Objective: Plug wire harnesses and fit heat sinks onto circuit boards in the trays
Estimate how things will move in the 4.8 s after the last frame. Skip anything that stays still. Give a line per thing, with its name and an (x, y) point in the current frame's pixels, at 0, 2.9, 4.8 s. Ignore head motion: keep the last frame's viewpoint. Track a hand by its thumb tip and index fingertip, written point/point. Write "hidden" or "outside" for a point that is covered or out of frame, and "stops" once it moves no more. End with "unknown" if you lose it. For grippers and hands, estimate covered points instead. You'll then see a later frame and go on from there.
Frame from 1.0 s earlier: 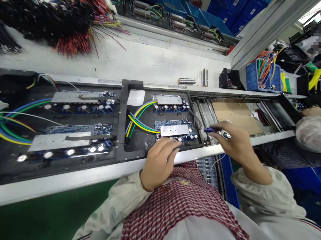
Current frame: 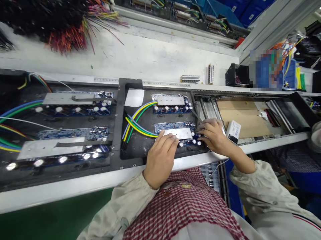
left hand: (172, 147)/(180, 141) (152, 132)/(172, 118) (111, 61)/(105, 54)
right hand: (199, 136)/(196, 134) (211, 106)/(206, 106) (214, 109)/(210, 113)

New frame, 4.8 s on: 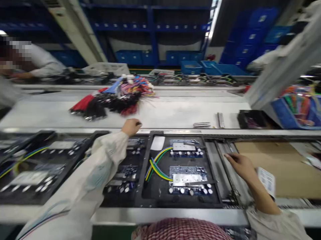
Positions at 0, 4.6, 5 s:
black circuit board tray with white label: (178, 170) hidden (217, 142)
right hand: (225, 154)/(224, 156) (196, 183)/(202, 183) (301, 164)/(303, 167)

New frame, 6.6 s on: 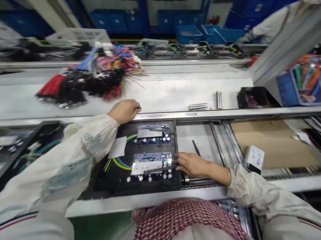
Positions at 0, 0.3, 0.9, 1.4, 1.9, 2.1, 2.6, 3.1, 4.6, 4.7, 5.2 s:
black circuit board tray with white label: (140, 160) (166, 154) (210, 151) (209, 152) (193, 152) (192, 154) (192, 154) (191, 150) stops
bunch of short maroon wires: hidden hidden hidden (146, 144) (169, 105) (166, 107) (163, 108) stops
left hand: (139, 111)/(139, 110) (132, 113)/(131, 113) unknown
right hand: (176, 169)/(176, 164) (203, 165)/(199, 163) (243, 157)/(238, 157) (244, 156)/(238, 158) (227, 157)/(221, 157) (227, 156)/(221, 157) (229, 156)/(223, 157) (197, 151)/(195, 151) (198, 153)/(197, 152) (198, 153)/(197, 151) (197, 154)/(196, 154)

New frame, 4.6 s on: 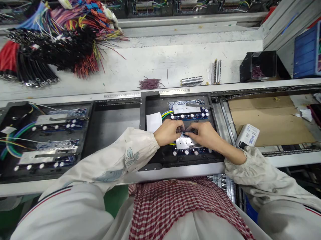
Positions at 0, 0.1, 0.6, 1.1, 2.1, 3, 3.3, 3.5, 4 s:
black circuit board tray with white label: (182, 130) (182, 130) (182, 130) (182, 130) (182, 130) (150, 135) (140, 136) (139, 137) (136, 136)
left hand: (178, 133)/(182, 132) (179, 133)/(183, 131) (168, 145)/(175, 141) (168, 149)/(179, 144) (156, 147)/(170, 142) (101, 151)/(101, 130) (80, 154)/(80, 132) (76, 156)/(75, 134) (72, 158)/(72, 135)
right hand: (186, 133)/(186, 132) (186, 133)/(186, 131) (185, 134)/(184, 135) (186, 134)/(185, 135) (188, 136)/(185, 139) (181, 144)/(192, 151) (163, 147)/(174, 153) (160, 149)/(172, 151) (156, 147)/(167, 151)

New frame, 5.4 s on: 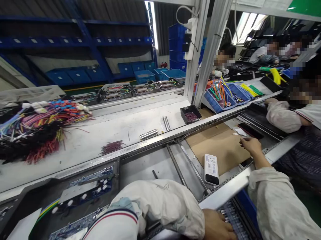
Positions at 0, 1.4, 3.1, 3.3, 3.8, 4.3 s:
black circuit board tray without label: hidden (263, 116) (263, 116) (261, 120) (242, 128) (219, 143)
bundle of silver metal strips: (166, 123) (172, 121) (171, 126) stops
left hand: outside (172, 123)/(169, 120) unknown
right hand: (241, 139)/(240, 143) (239, 138)/(240, 139) (254, 135)/(259, 133) (256, 134)/(270, 130) (243, 143)/(247, 144) (208, 166)/(211, 167)

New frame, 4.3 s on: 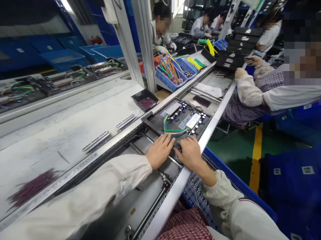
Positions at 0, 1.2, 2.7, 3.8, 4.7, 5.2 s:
black circuit board tray without label: (180, 122) (134, 189) stops
left hand: (168, 148)/(175, 140) (75, 231)/(96, 218) (115, 168)/(119, 159) (99, 187)/(102, 185) (94, 191)/(111, 168) (92, 192)/(110, 167)
right hand: (173, 148)/(177, 148) (159, 149)/(167, 151) (129, 153)/(123, 153) (127, 153)/(124, 155) (126, 153)/(118, 154) (127, 152)/(119, 154)

